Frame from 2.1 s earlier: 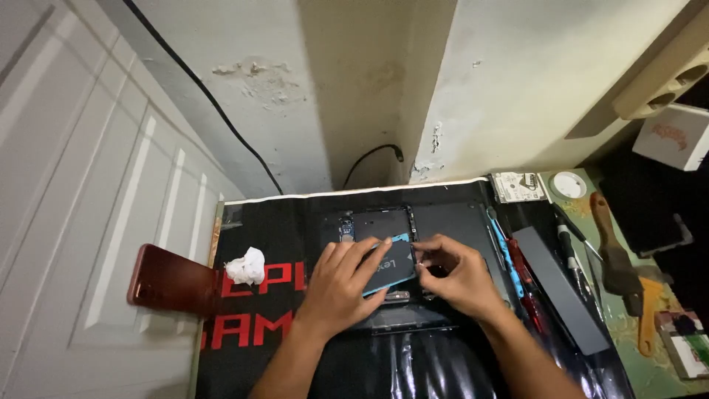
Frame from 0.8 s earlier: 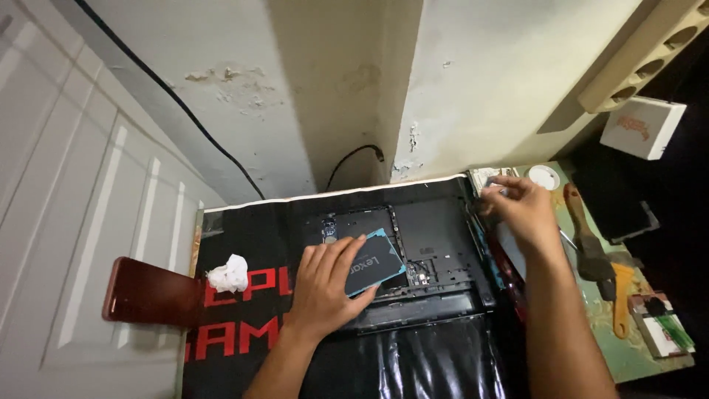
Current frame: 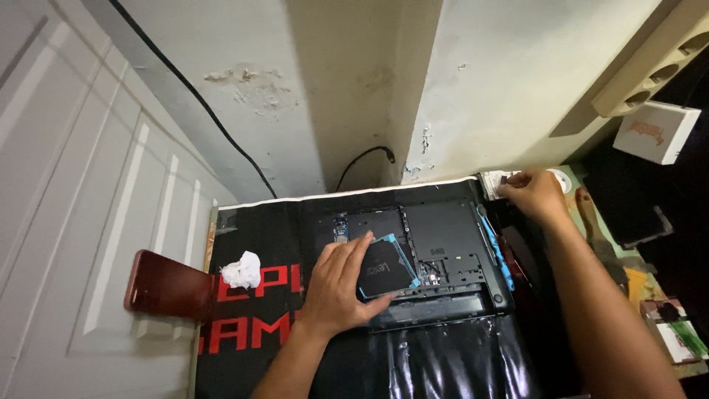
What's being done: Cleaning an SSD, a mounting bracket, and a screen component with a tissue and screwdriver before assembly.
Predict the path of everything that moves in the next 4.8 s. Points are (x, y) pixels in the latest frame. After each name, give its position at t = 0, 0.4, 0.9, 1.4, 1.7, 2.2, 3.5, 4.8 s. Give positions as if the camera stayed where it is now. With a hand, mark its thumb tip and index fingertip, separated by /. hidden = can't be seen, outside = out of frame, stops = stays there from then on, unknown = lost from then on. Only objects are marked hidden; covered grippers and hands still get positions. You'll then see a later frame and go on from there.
gray Lexar SSD: (383, 267) (381, 268) (370, 250) (376, 260) (376, 264) (377, 266) (370, 274) (349, 258)
blue mounting bracket: (385, 268) (383, 268) (372, 250) (377, 260) (377, 264) (379, 266) (371, 274) (347, 256)
left hand: (397, 294)/(369, 237) (395, 296)/(366, 240) (388, 273)/(351, 224) (339, 248)/(360, 231) (345, 250)/(380, 250) (355, 258)/(375, 250) (362, 254)/(364, 260) (329, 245)/(341, 241)
right hand: (496, 190)/(507, 188) (470, 198)/(472, 187) (390, 255)/(392, 252) (405, 254)/(405, 261) (404, 257)/(406, 265) (401, 258)/(402, 263) (402, 258)/(397, 249) (382, 284)/(375, 276)

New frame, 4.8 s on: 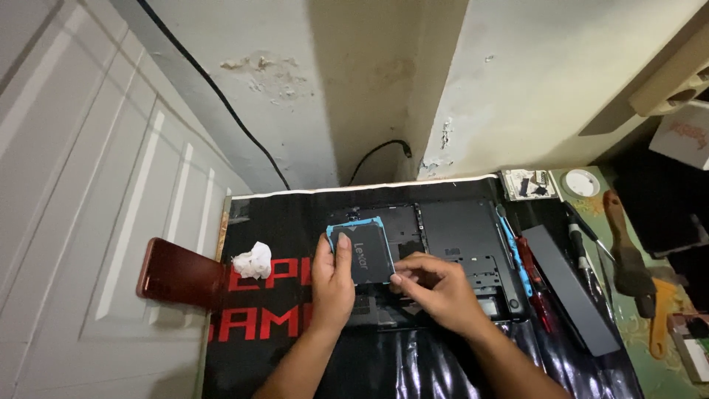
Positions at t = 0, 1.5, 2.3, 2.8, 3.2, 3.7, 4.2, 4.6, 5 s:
gray Lexar SSD: (362, 254) (385, 260) (417, 233) (438, 220) (434, 220) (425, 226) (403, 251) (380, 259) (358, 244)
blue mounting bracket: (360, 252) (362, 245) (337, 244) (364, 255) (347, 259) (341, 261) (325, 256) stops
left hand: (343, 240)/(355, 236) (366, 248)/(380, 238) (347, 236)/(357, 226) (354, 239)/(371, 240) (337, 230)/(341, 243) (324, 238)/(315, 236) (364, 253)/(365, 233) (358, 262)/(389, 246) (331, 243)/(360, 218)
right hand: (395, 283)/(389, 273) (401, 276)/(401, 277) (429, 249)/(442, 259) (452, 233)/(455, 241) (451, 234)/(451, 241) (443, 237)/(443, 246) (425, 261)/(425, 267) (422, 269)/(417, 278) (507, 217)/(525, 250)

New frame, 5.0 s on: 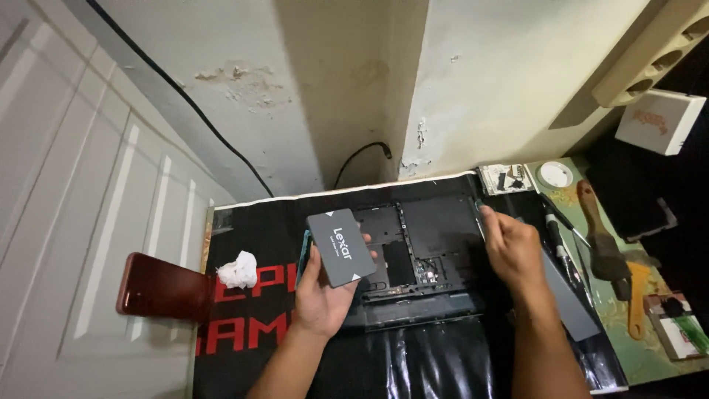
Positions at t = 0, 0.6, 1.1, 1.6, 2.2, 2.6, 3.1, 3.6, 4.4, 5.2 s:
gray Lexar SSD: (341, 246) (339, 245) (261, 244) (245, 260) (328, 255) (350, 262) (345, 265) (345, 265) (366, 272) (352, 261)
crumpled white tissue: (237, 270) (237, 270) (237, 270) (312, 259) (407, 245) (403, 248) (354, 282) (369, 291) (360, 253) (343, 281)
left hand: (314, 247)/(342, 220) (310, 244)/(349, 225) (214, 254)/(283, 212) (197, 274)/(273, 225) (305, 251)/(349, 225) (324, 251)/(351, 219) (312, 249)/(349, 220) (312, 248)/(348, 220) (340, 256)/(366, 227) (321, 247)/(346, 218)
right hand: (486, 211)/(505, 242) (443, 219)/(436, 212) (304, 268)/(292, 243) (300, 252)/(289, 236) (419, 244)/(399, 228) (410, 263)/(407, 247) (362, 319)/(347, 302) (381, 305)/(372, 294) (355, 312)/(347, 261) (346, 347)/(332, 294)

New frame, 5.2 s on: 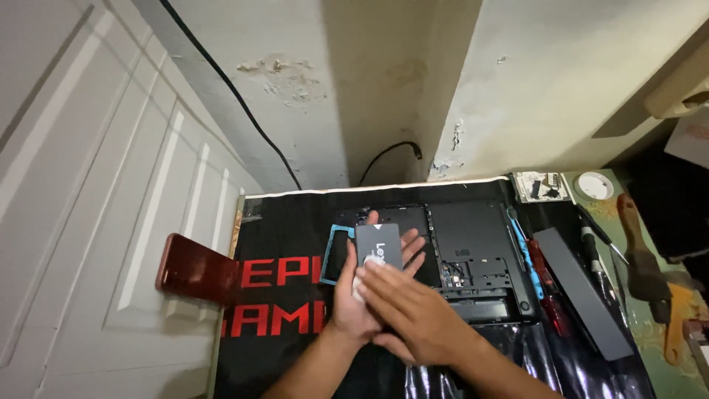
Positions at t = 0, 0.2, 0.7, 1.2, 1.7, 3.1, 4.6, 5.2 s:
gray Lexar SSD: (379, 258) (392, 281) (382, 264) (374, 256) (396, 284) (368, 252) (395, 278) (374, 254)
crumpled white tissue: (367, 277) (390, 240) (391, 247) (388, 260) (403, 240) (388, 263) (403, 242) (385, 264)
left hand: (349, 242)/(375, 214) (379, 256)/(432, 246) (354, 245)/(378, 214) (343, 238)/(369, 210) (383, 256)/(423, 246) (336, 236)/(365, 210) (376, 255)/(402, 245) (339, 237)/(372, 213)
right hand: (369, 343)/(359, 289) (385, 304)/(383, 246) (387, 299)/(389, 246) (385, 321)/(377, 266) (393, 300)/(394, 245) (388, 320)/(377, 271) (393, 302)/(393, 246) (395, 323)/(375, 272)

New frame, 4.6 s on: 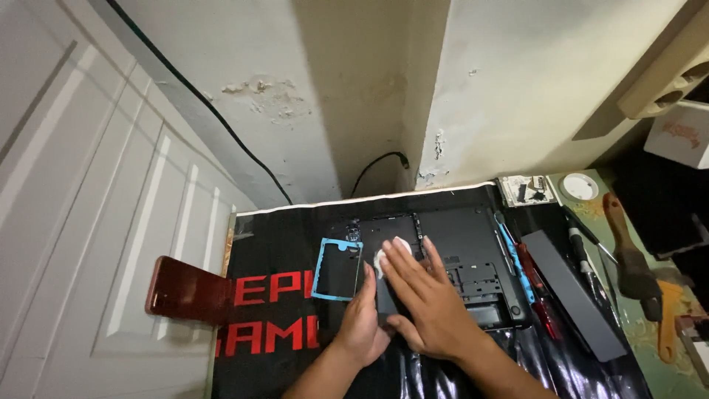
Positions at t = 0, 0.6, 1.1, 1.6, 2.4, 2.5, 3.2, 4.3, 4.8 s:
gray Lexar SSD: (387, 290) (363, 267) (391, 287) (365, 266) (388, 286) (386, 288) (360, 266) (352, 262) (371, 269)
crumpled white tissue: (390, 255) (373, 278) (379, 259) (360, 288) (390, 255) (390, 254) (376, 275) (394, 291) (410, 296)
left hand: (366, 268)/(393, 256) (327, 253)/(360, 226) (367, 263)/(394, 255) (330, 254)/(360, 228) (361, 263)/(389, 256) (364, 262)/(390, 256) (325, 253)/(355, 227) (314, 250)/(362, 231) (333, 260)/(359, 244)
right hand: (382, 316)/(380, 259) (384, 337)/(363, 286) (389, 310)/(379, 258) (367, 351)/(349, 298) (392, 305)/(388, 252) (386, 312)/(380, 258) (378, 327)/(367, 283) (410, 297)/(400, 282) (396, 290)/(388, 281)

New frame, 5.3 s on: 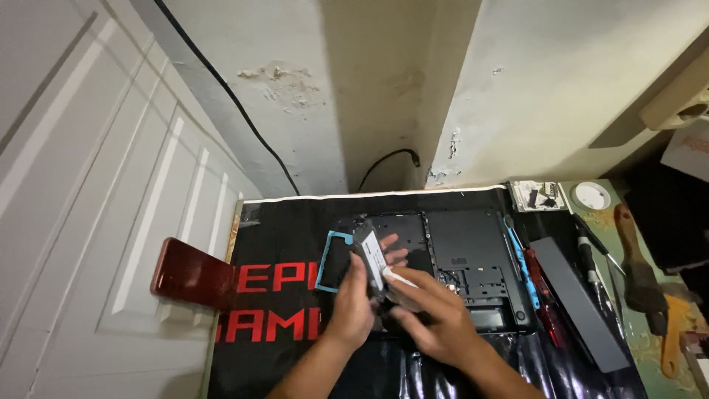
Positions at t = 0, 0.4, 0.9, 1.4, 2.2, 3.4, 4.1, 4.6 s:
gray Lexar SSD: (373, 263) (376, 265) (372, 263) (391, 263) (384, 272) (374, 258) (387, 275) (396, 281)
crumpled white tissue: (398, 278) (415, 268) (385, 266) (378, 269) (411, 246) hidden (412, 238) (435, 243)
left hand: (351, 258)/(392, 239) (348, 251)/(394, 239) (343, 250)/(394, 234) (369, 259)/(428, 257) (355, 257)/(396, 241) (341, 252)/(391, 231) (362, 260)/(398, 248) (365, 260)/(416, 250)
right hand: (391, 311)/(390, 276) (424, 283)/(426, 258) (372, 326)/(364, 285) (378, 326)/(369, 278) (391, 311)/(386, 265) (371, 347)/(357, 298) (403, 297)/(396, 256) (448, 251)/(444, 230)

